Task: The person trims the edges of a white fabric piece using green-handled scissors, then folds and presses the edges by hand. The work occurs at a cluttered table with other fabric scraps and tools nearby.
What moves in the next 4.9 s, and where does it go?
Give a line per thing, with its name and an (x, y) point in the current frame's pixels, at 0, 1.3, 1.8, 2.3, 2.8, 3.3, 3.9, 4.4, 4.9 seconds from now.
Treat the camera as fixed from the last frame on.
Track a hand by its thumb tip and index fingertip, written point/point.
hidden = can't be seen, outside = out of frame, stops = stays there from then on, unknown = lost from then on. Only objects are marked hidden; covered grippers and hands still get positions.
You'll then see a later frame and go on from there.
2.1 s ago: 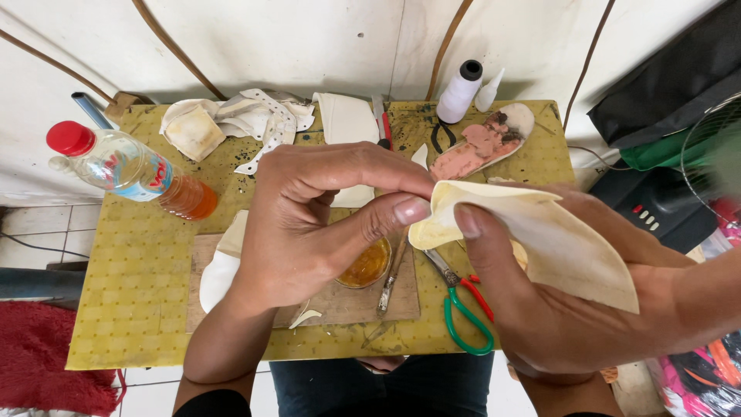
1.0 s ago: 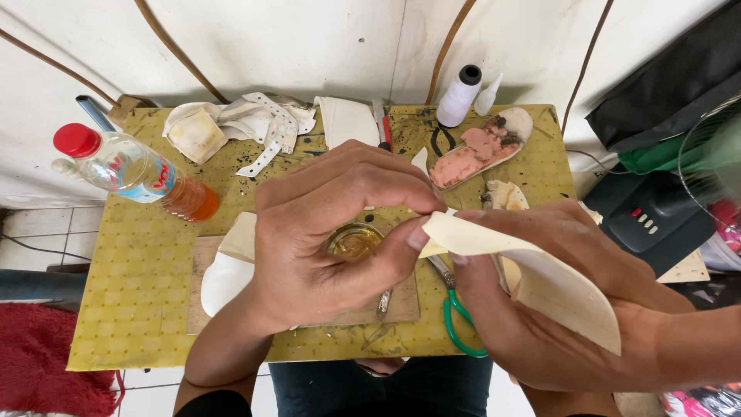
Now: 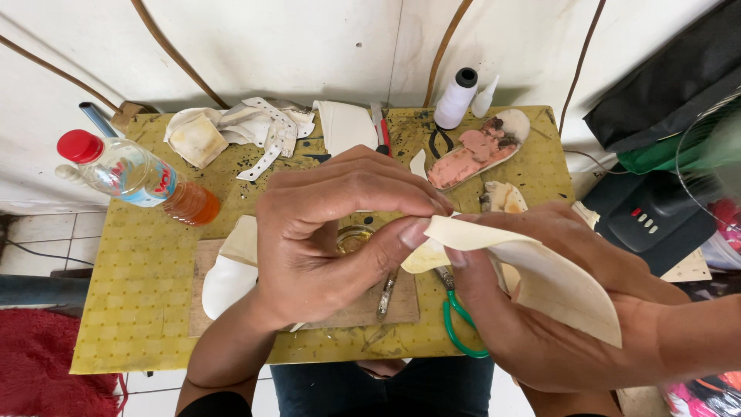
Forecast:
cream-white fabric piece with glued edge: (533, 259) (520, 259) (509, 261) (534, 244) (546, 218) (354, 200) (336, 226) stops
left hand: (430, 217)/(438, 214) (423, 216)/(434, 213) (417, 212)/(426, 208) (427, 215)/(438, 211) (467, 257)/(454, 199) (400, 179)/(353, 104) (365, 193)/(245, 117) (360, 205)/(266, 106) (362, 212)/(310, 95)
right hand: (455, 257)/(464, 252) (435, 267)/(466, 272) (439, 220)/(471, 198) (530, 146)/(611, 88) (505, 185)/(684, 153) (403, 207)/(441, 119) (422, 194)/(394, 182) (400, 208)/(389, 200) (405, 211)/(394, 196)

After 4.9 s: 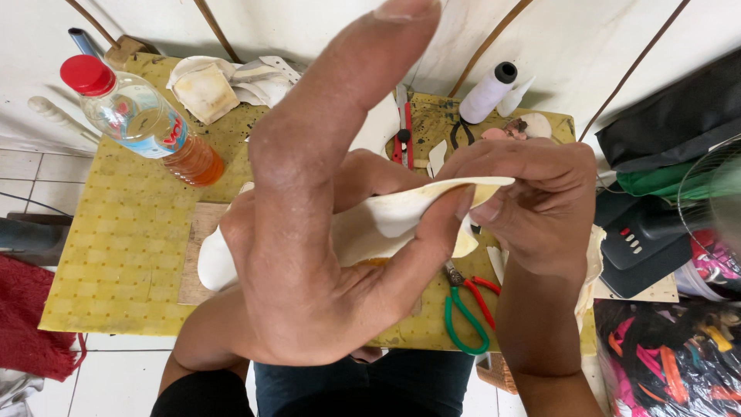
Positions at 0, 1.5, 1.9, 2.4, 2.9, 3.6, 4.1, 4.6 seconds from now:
cream-white fabric piece with glued edge: (399, 214) (414, 189) (412, 198) (416, 213) (417, 224) (413, 227) (416, 238) (416, 239)
left hand: (466, 202)/(423, 56) (459, 149)/(454, 90) (459, 156)/(445, 66) (460, 162)/(443, 94) (462, 174)/(444, 107) (463, 179)/(436, 98) (464, 189)/(441, 115) (464, 190)/(438, 110)
right hand: (481, 206)/(454, 186) (505, 163)/(475, 150) (502, 178)/(472, 151) (494, 188)/(462, 156) (488, 193)/(468, 161) (494, 196)/(465, 169) (487, 204)/(472, 179) (480, 198)/(470, 181)

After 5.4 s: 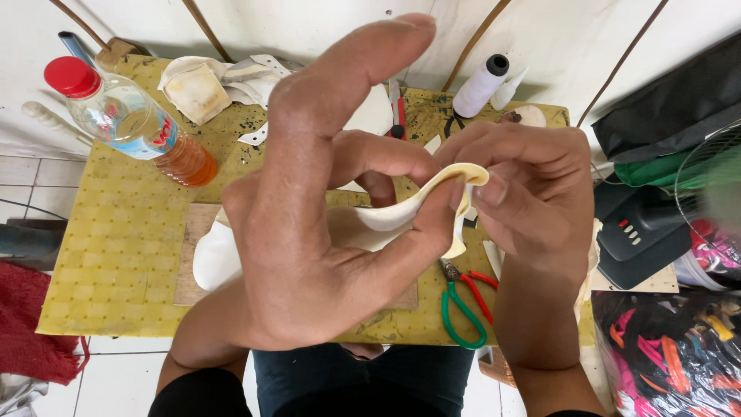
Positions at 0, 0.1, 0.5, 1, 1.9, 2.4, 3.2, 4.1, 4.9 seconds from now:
cream-white fabric piece with glued edge: (401, 215) (401, 215) (420, 255) (446, 220) (492, 216) (505, 231) (460, 228) (467, 217) (492, 213)
left hand: (446, 171)/(401, 63) (449, 171)/(395, 54) (481, 184)/(449, 20) (510, 186)/(521, 80) (492, 212)/(485, 208) (497, 222)/(503, 220) (503, 244)/(499, 167) (527, 238)/(489, 117) (508, 218)/(499, 113)
right hand: (482, 178)/(454, 173) (475, 181)/(458, 175) (512, 184)/(530, 141) (466, 219)/(566, 87) (511, 226)/(533, 202) (514, 233)/(525, 215) (507, 244)/(517, 226) (506, 238)/(519, 222) (503, 214)/(513, 202)

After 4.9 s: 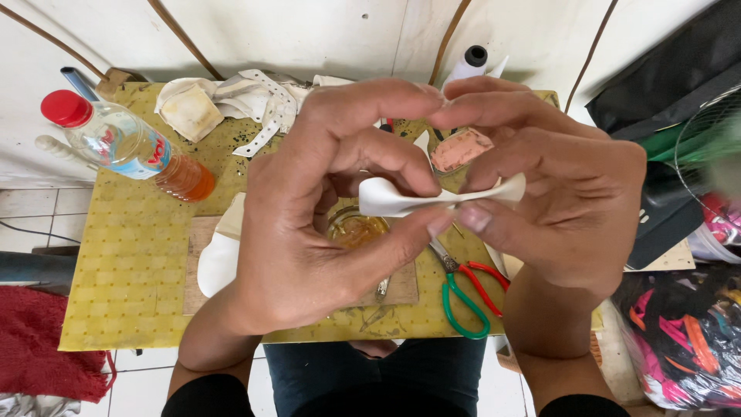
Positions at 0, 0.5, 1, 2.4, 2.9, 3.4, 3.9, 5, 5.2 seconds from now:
cream-white fabric piece with glued edge: (440, 200) (443, 213) (429, 215) (429, 209) (435, 153) (374, 151) (356, 156) (459, 131) (478, 129)
left hand: (450, 203)/(422, 105) (445, 216)/(429, 110) (448, 221)/(419, 135) (400, 168)/(381, 7) (419, 135)/(381, 69) (414, 145)/(328, 33) (412, 143)/(241, 20) (417, 137)/(380, 52) (429, 136)/(382, 63)
right hand: (456, 201)/(466, 188) (475, 219)/(482, 200) (479, 216)/(476, 193) (427, 192)/(479, 42) (441, 170)/(498, 115) (449, 162)/(460, 131) (463, 155)/(450, 121) (456, 128)/(549, 32) (472, 136)/(599, 12)

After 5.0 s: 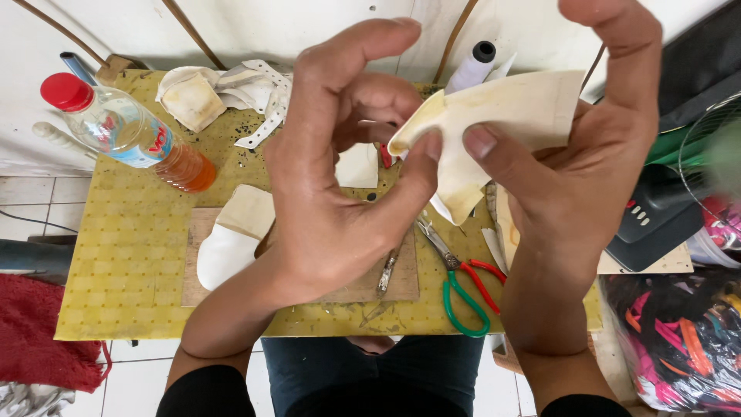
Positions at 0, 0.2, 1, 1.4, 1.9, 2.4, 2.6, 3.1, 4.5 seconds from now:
cream-white fabric piece with glued edge: (475, 122) (493, 121) (555, 172) (553, 192) (549, 195) (547, 201) (545, 203) (543, 202) (448, 148)
left hand: (430, 128)/(397, 36) (442, 127)/(399, 47) (450, 172)/(459, 161) (458, 187)/(462, 169) (453, 191)/(458, 174) (452, 191)/(454, 176) (449, 192)/(450, 177) (446, 188)/(450, 182) (407, 125)/(327, 13)
right hand: (471, 119)/(572, 20) (487, 128)/(624, 1) (487, 170)/(664, 50) (485, 188)/(691, 80) (481, 190)/(691, 83) (479, 191)/(697, 77) (477, 184)/(694, 78) (474, 184)/(689, 61) (444, 174)/(474, 122)

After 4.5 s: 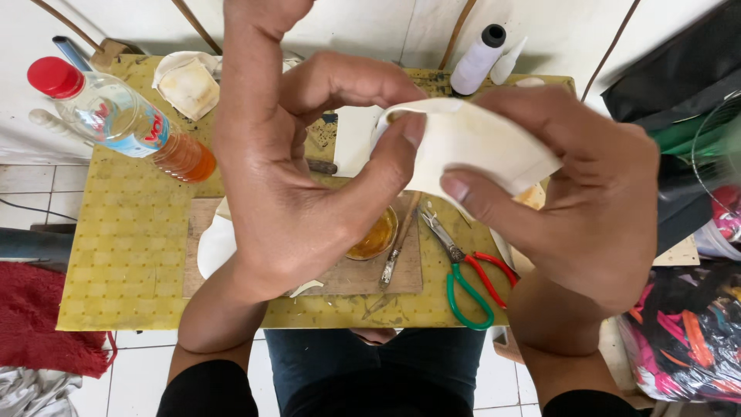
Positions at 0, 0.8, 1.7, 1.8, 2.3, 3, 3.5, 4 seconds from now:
cream-white fabric piece with glued edge: (457, 141) (390, 190) (407, 274) (409, 276) (407, 289) (388, 252) (374, 170) (377, 162)
left hand: (415, 117)/outside (435, 170)/(305, 20) (444, 258)/(416, 137) (444, 253)/(419, 140) (452, 267)/(390, 142) (450, 228)/(323, 73) (445, 163)/outside (444, 156)/outside
right hand: (452, 168)/(485, 113) (446, 194)/(452, 150) (477, 183)/(474, 185) (476, 190)/(474, 187) (496, 232)/(473, 196) (448, 228)/(457, 197) (429, 213)/(432, 159) (438, 181)/(444, 159)

